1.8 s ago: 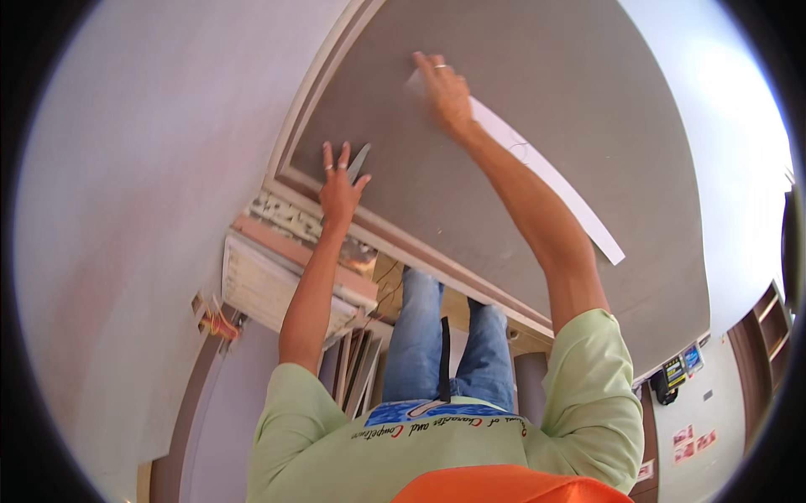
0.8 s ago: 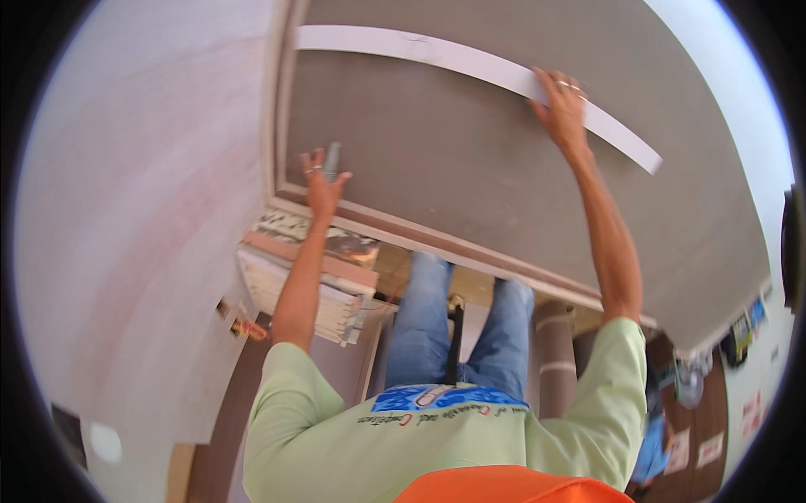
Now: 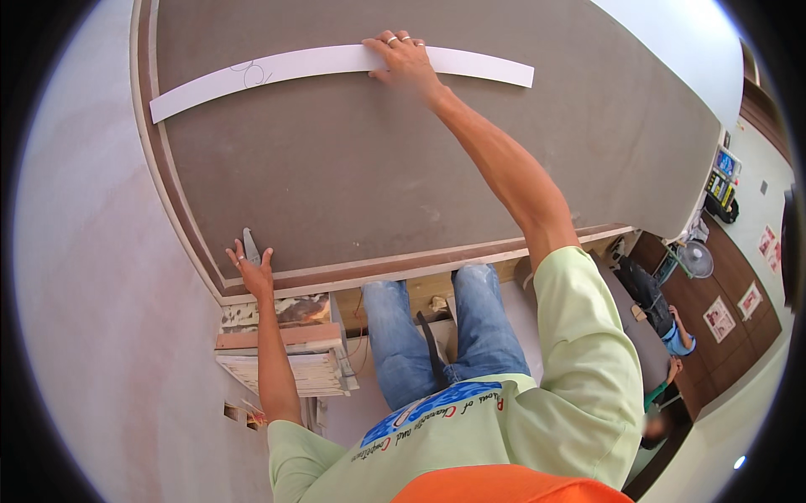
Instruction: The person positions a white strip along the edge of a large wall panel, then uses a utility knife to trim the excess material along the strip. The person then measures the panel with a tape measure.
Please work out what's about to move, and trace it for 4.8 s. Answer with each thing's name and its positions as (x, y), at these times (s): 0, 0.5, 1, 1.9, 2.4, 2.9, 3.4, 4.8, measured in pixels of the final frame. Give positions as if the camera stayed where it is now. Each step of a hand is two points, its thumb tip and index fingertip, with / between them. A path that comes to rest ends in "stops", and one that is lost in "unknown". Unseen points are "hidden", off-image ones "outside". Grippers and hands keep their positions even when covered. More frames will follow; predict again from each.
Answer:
long white strip: (340, 59) (344, 49) (441, 73) stops
grey utility knife: (251, 248) (251, 246) (232, 239) (490, 299) (528, 282) (614, 284) (594, 287) (629, 246)
left hand: (270, 250)/(236, 239) (269, 249)/(235, 239) (251, 248)/(233, 236) (481, 319)/(475, 305) (520, 297)/(520, 274) (598, 297)/(606, 277) (580, 306)/(587, 278) (624, 256)/(621, 250)
right hand: (374, 72)/(368, 44) (376, 65)/(368, 38) (379, 149)/(392, 109) (521, 332)/(522, 322) (560, 354)/(562, 345) (418, 368)/(413, 366) (486, 345)/(482, 343) (549, 323)/(545, 322)

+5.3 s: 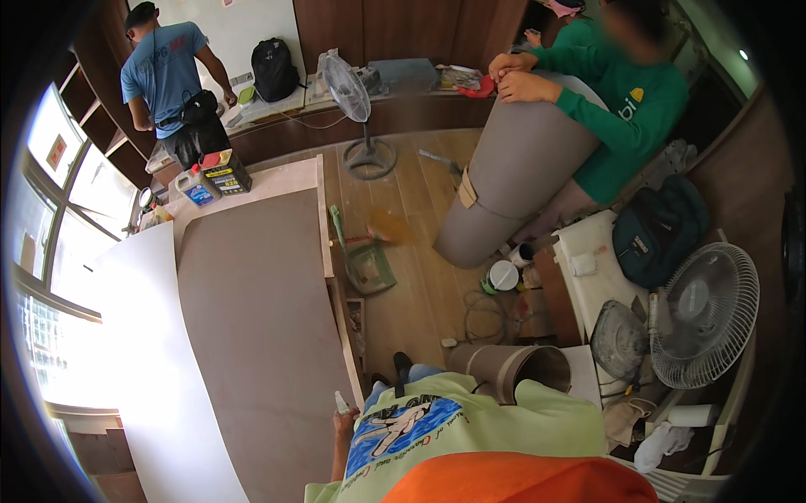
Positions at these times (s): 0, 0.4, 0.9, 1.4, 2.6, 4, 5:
grey utility knife: (341, 404) (330, 375) (331, 331) (320, 349) (329, 297) (348, 395) outside
left hand: (355, 412)/(347, 407) (342, 383)/(339, 384) (342, 343)/(337, 341) (336, 351)/(335, 353) (345, 306)/(335, 308) (434, 494)/(433, 492) outside
right hand: (471, 364)/(469, 369) (462, 380)/(459, 385) (437, 343)/(435, 346) (431, 304)/(430, 305) (416, 266)/(414, 268) (365, 396)/(364, 392) outside

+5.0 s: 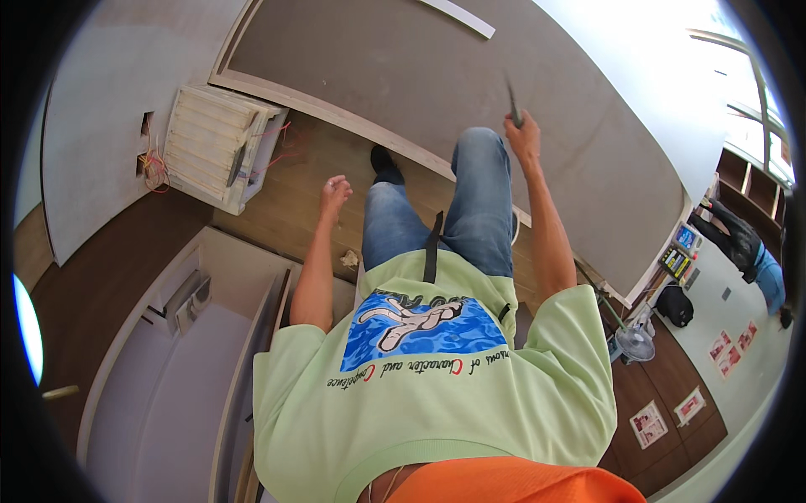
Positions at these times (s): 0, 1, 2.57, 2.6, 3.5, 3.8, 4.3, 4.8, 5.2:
long white strip: (453, 11) outside outside outside outside outside outside outside outside
grey utility knife: (513, 103) (436, 15) (437, 29) (437, 28) (505, 52) stops
left hand: (346, 182)/(346, 177) (366, 60)/(355, 52) outside outside outside outside outside outside outside
right hand: (508, 121)/(509, 119) (453, 21)/(443, 7) (461, 29)/(443, 18) (461, 29)/(443, 18) (495, 48)/(492, 50) stops

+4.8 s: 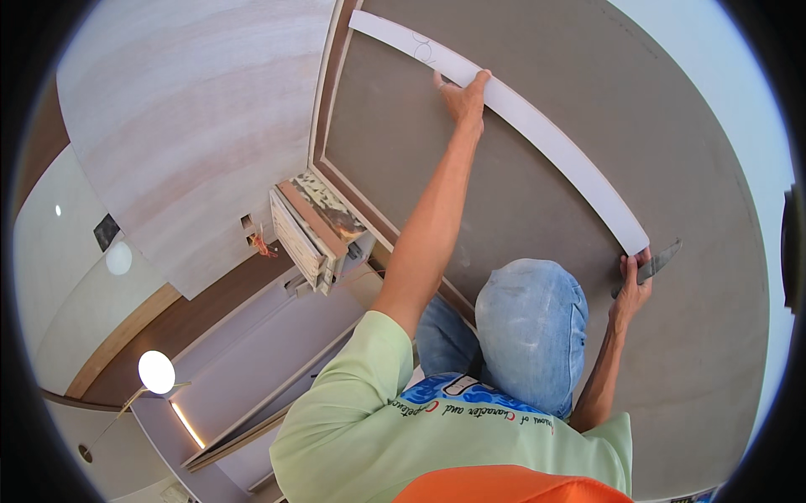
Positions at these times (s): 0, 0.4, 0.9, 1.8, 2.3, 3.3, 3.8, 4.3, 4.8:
long white strip: (516, 111) (515, 112) (519, 110) (515, 115) (506, 121) (495, 120) (490, 107) (481, 91) (481, 91)
grey utility knife: (654, 264) (653, 263) (647, 269) (655, 270) (694, 231) (691, 236) (699, 237) (550, 37) (392, 15)
left hand: (486, 75)/(437, 71) (486, 77)/(437, 72) (484, 72)/(434, 65) (479, 77)/(427, 70) (498, 113)/(446, 69) (503, 120)/(452, 80) (484, 91)/(456, 75) (391, 44)/(364, 29) (398, 50)/(365, 28)
right hand: (635, 255)/(643, 244) (634, 256)/(643, 246) (634, 258)/(639, 248) (644, 262)/(650, 251) (673, 241)/(697, 233) (670, 247)/(694, 246) (681, 251)/(698, 251) (536, 56)/(561, 62) (388, 29)/(409, 22)

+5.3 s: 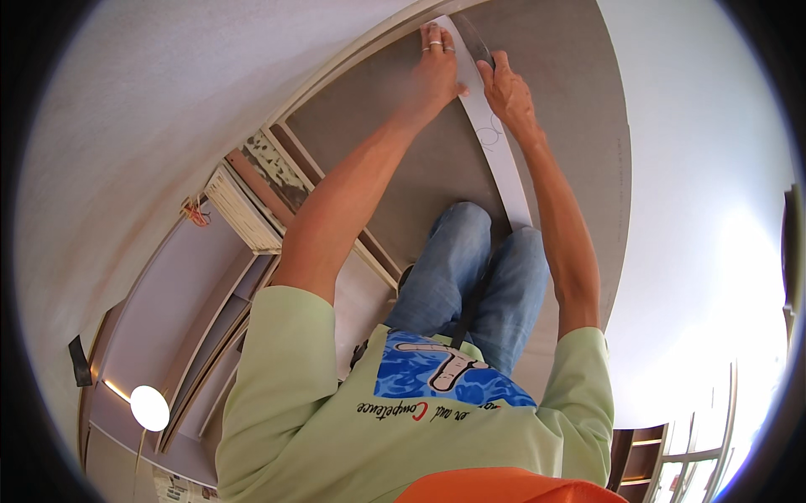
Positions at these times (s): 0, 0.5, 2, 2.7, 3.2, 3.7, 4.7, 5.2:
grey utility knife: (480, 47) (465, 37) (464, 36) (480, 76) (468, 43) (460, 34) stops
right hand: (482, 67)/(494, 63) (471, 53)/(482, 53) (468, 56)/(480, 53) (488, 100)/(498, 96) (472, 63)/(485, 59) (462, 55)/(477, 53) (466, 55)/(479, 53) (458, 57)/(474, 52)

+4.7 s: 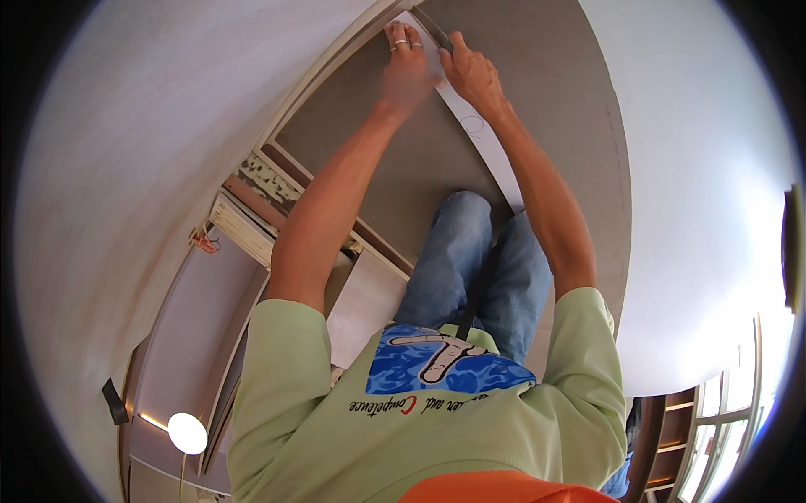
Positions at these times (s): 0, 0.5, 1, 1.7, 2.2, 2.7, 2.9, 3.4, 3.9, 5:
grey utility knife: (436, 33) (430, 32) (522, 172) (432, 27) (430, 28) (479, 95) (521, 165) (434, 29) stops
right hand: (442, 52)/(456, 48) (434, 55)/(450, 48) (528, 187)/(536, 181) (439, 48)/(452, 42) (437, 51)/(451, 43) (489, 122)/(498, 113) (522, 179)/(531, 173) (438, 51)/(452, 45) stops

